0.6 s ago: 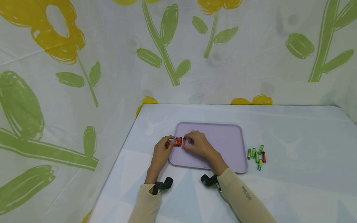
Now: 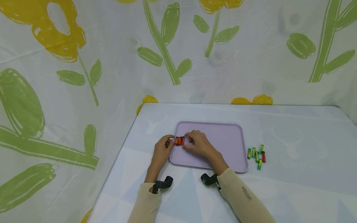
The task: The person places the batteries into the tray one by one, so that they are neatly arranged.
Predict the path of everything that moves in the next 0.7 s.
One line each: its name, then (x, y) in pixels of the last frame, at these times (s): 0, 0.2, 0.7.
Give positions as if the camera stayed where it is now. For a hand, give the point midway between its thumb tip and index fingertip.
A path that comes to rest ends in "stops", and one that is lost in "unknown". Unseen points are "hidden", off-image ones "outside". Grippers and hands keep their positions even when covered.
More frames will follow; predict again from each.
right hand: (183, 143) (185, 143) (200, 146)

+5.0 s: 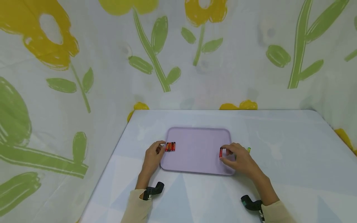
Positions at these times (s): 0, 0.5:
red and black battery: (221, 152) (209, 151)
right hand: (220, 156) (208, 153)

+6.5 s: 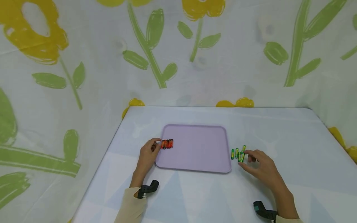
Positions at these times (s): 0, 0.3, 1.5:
green and yellow battery: (243, 158) (232, 153) (196, 145)
right hand: (241, 160) (232, 156) (195, 148)

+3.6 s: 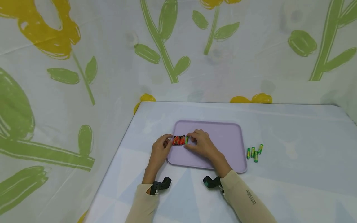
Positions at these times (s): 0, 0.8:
right hand: (185, 143) (194, 142)

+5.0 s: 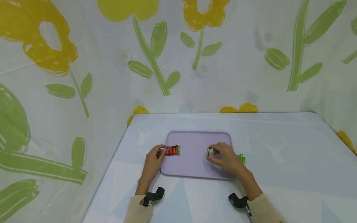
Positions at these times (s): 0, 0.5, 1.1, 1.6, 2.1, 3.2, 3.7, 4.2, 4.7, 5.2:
green and yellow battery: (208, 152) (198, 153) (187, 152) (183, 151) stops
right hand: (207, 155) (197, 156) (187, 155) (182, 153) (180, 153) (217, 156) (240, 158) (245, 163) stops

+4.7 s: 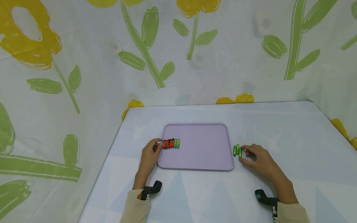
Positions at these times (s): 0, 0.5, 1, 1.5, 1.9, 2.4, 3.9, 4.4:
green and yellow battery: (240, 153) (241, 151) (229, 149) (216, 149) (211, 149) (202, 148) (182, 144) (179, 144)
right hand: (240, 156) (241, 154) (229, 153) (216, 153) (211, 152) (200, 152) (181, 147) (179, 146)

